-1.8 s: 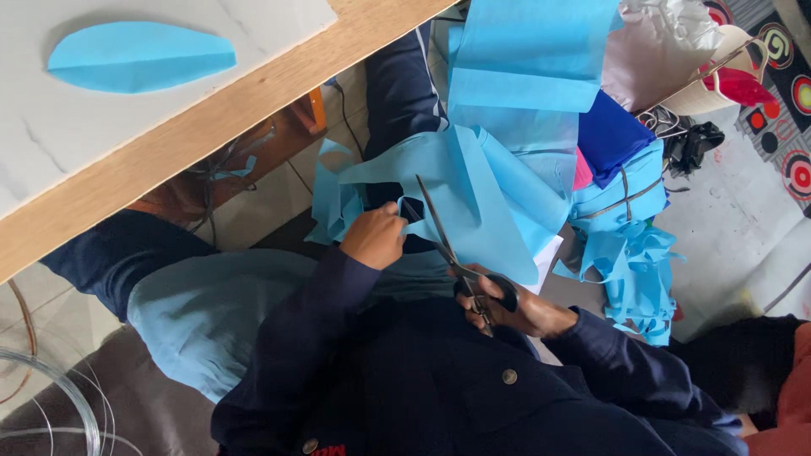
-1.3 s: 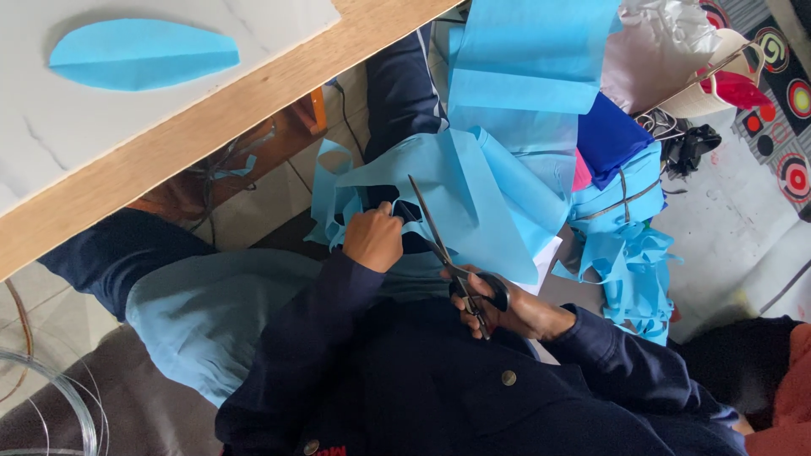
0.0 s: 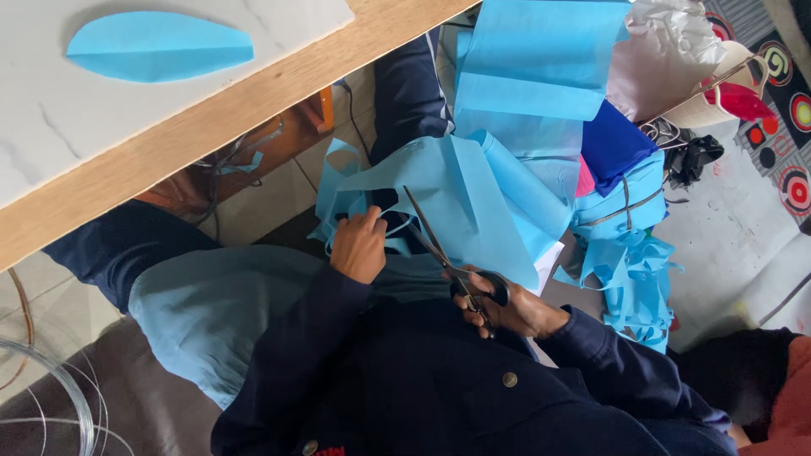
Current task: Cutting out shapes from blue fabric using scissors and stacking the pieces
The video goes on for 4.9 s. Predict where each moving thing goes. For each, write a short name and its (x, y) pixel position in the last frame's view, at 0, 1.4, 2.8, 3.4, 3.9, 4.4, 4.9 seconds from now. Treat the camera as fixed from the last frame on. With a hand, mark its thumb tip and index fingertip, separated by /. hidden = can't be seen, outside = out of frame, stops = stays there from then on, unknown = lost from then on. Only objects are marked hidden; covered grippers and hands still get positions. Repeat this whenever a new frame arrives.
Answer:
black-handled scissors: (452, 270) (432, 264) (419, 254) (403, 244) (399, 243) (406, 258) (403, 250)
long blue fabric sheet: (494, 201) (453, 201) (458, 198) (467, 191) (450, 194) (454, 200) (447, 209)
ragged blue fabric offcut with holes: (342, 194) (329, 206) (334, 213) (348, 206) (345, 216) (347, 221) (344, 229)
left hand: (378, 230)/(375, 232) (371, 232)/(381, 232) (407, 273)/(407, 269) (329, 184)/(327, 167) (362, 192)/(338, 219) (343, 193)/(340, 214) (350, 204)/(333, 230)
right hand: (473, 272)/(454, 278) (442, 274)/(429, 271) (426, 264)/(420, 279) (412, 246)/(408, 273) (404, 241)/(399, 274) (413, 265)/(408, 283) (410, 264)/(400, 258)

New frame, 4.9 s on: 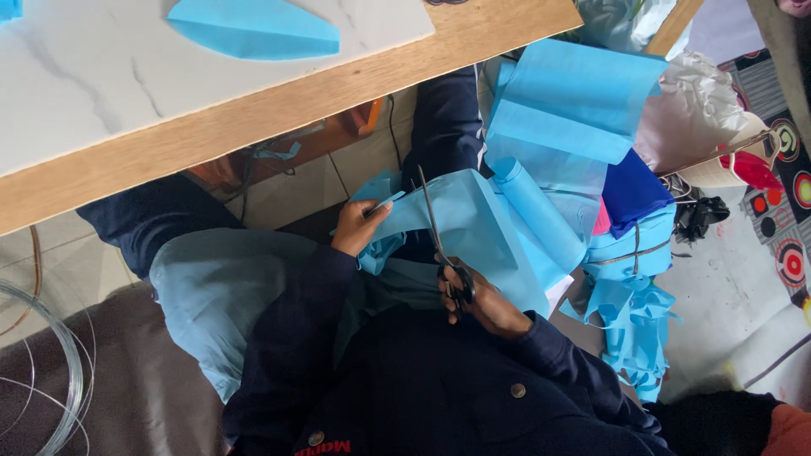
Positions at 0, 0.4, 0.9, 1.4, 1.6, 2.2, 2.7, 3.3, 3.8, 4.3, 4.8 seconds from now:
black-handled scissors: (441, 253) (439, 253) (435, 237) (432, 238) (434, 238) (583, 65) outside outside stops
long blue fabric sheet: (512, 215) (514, 214) (515, 213) (515, 214) (518, 213) (524, 192) stops
ragged blue fabric offcut with holes: (380, 225) (382, 225) (385, 221) (386, 222) (387, 224) (345, 214) (306, 237) (293, 263) (381, 255) (464, 242) (646, 185)
left hand: (389, 202)/(369, 224) (388, 204)/(372, 225) (391, 214)/(387, 234) (388, 218)/(390, 226) (383, 216)/(381, 229) (313, 191)/(319, 208) (247, 204)/(260, 216) (220, 230)/(253, 233) (362, 226)/(360, 236) (399, 255)/(412, 221) (323, 210)/(327, 200)
right hand: (449, 267)/(433, 261) (446, 273)/(436, 272) (440, 240)/(433, 267) (438, 255)/(430, 249) (445, 261)/(428, 247) (563, 119)/(584, 71) outside (479, 106)/(488, 34) (388, 294)/(370, 227) (477, 269)/(475, 232) (721, 221)/(736, 198)

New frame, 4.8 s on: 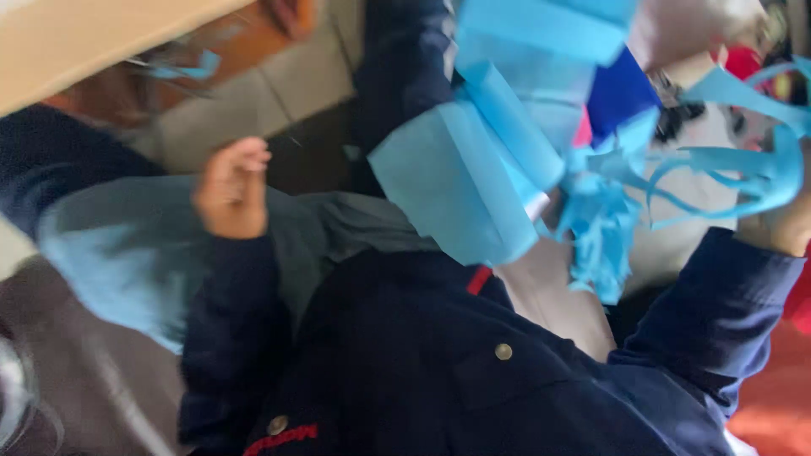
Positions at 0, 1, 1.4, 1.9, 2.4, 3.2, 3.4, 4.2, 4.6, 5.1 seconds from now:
long blue fabric sheet: (494, 133) (494, 133) (494, 133) (494, 133) (494, 133) (494, 133) (510, 147) (510, 164) (456, 141) (465, 136)
ragged blue fabric offcut with holes: (735, 158) (611, 224) (622, 230) stops
small blue fabric strip: (190, 68) (190, 68) (208, 64) hidden hidden hidden hidden hidden hidden hidden
left hand: (253, 156)/(255, 144) (207, 137)/(205, 121) (209, 87)/(200, 71) (331, 153)/(338, 138) (337, 152)/(345, 148) (441, 223)/(433, 200) (409, 202)/(394, 185) (407, 153)/(389, 121) (308, 105)/(275, 66) (320, 154)/(322, 140)
right hand: (723, 141)/(746, 112) (600, 238)/(617, 242) (620, 228)/(645, 227) (612, 196)/(640, 181) (594, 161)/(624, 135) (455, 210)/(453, 208) (580, 184)/(581, 171) (599, 157)/(606, 147) (468, 169)/(468, 140) (430, 226)/(425, 174)

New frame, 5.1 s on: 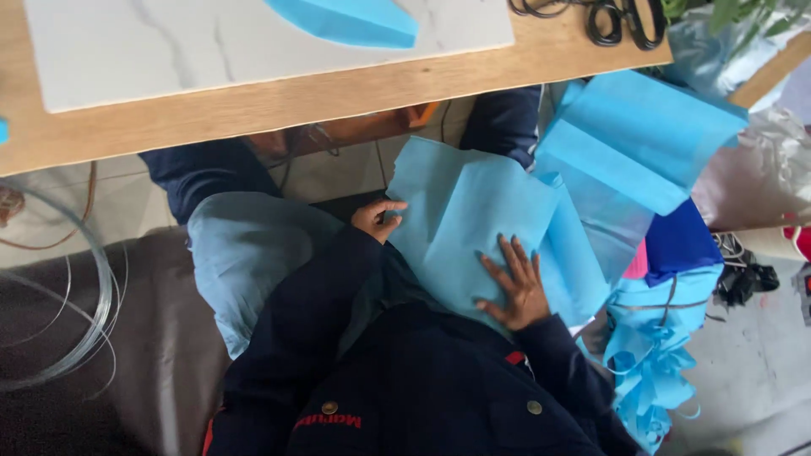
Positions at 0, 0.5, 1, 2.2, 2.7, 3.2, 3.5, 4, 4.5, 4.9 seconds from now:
long blue fabric sheet: (526, 234) (512, 215) (513, 222) (524, 233) (644, 165) (543, 222) (535, 217) (542, 203) (572, 190) (561, 185)
left hand: (398, 217)/(404, 207) (383, 206)/(377, 175) (380, 212)/(369, 176) (416, 220)/(441, 192) (464, 182)/(485, 187) (389, 215)/(400, 199) (378, 210)/(383, 199) (420, 203)/(413, 181) (447, 218)/(462, 198) (437, 213)/(449, 192)
right hand: (474, 302)/(482, 257) (514, 287)/(533, 247) (549, 295)/(547, 275) (563, 222)/(564, 198) outside (580, 321)/(575, 297) (560, 317)/(562, 278) (566, 256)/(547, 234) (570, 289)/(568, 249) (478, 239)/(482, 215)

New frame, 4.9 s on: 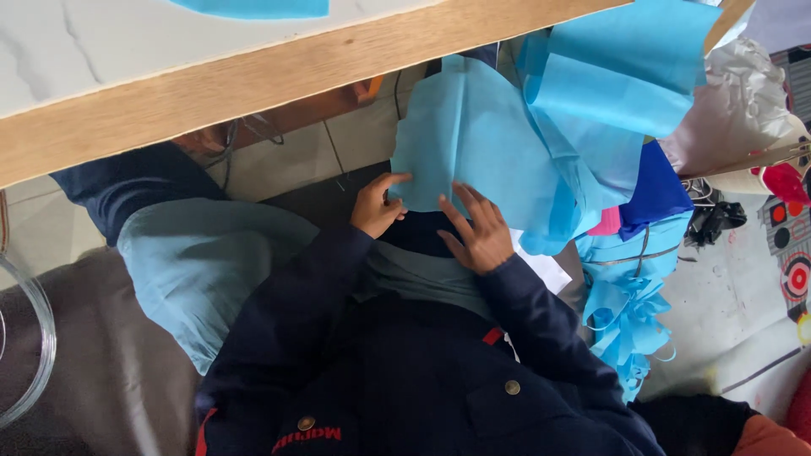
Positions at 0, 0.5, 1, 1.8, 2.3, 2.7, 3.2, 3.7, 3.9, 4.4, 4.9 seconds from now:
long blue fabric sheet: (526, 152) (517, 149) (522, 160) (522, 156) (522, 157) (521, 160) (520, 166) (510, 166) stops
left hand: (396, 198)/(407, 174) (398, 196)/(413, 158) (400, 206)/(412, 201) (404, 216)/(397, 217) (401, 204)/(403, 200) (410, 206)/(403, 207) (402, 197)/(392, 211) (399, 205)/(387, 211) (396, 206)/(385, 209) (389, 203)/(398, 209) (400, 206)/(398, 207)
right hand: (441, 225)/(441, 200) (514, 199)/(488, 184) (494, 225)/(480, 219) (488, 221)/(486, 220) (482, 213)/(489, 222) (485, 216)/(490, 222) (484, 225)/(489, 232) (483, 215)/(491, 219) stops

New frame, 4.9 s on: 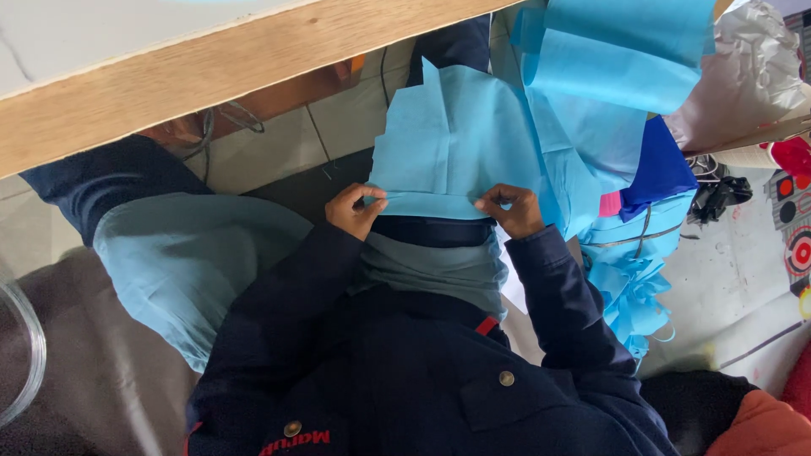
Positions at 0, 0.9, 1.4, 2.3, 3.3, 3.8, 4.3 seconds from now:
long blue fabric sheet: (501, 149) (502, 151) (508, 152) (545, 152) (509, 157) stops
left hand: (385, 195)/(384, 196) (384, 200)/(383, 192) (380, 201)/(379, 191) (439, 178)/(442, 162) (402, 162)/(394, 152) (402, 180)/(387, 174) (416, 170)/(415, 157)
right hand: (473, 202)/(481, 204) (467, 202)/(473, 190) (390, 202)/(378, 180) (555, 217)/(545, 204) (420, 212)/(409, 183) (425, 213)/(416, 180) (425, 212)/(416, 181)

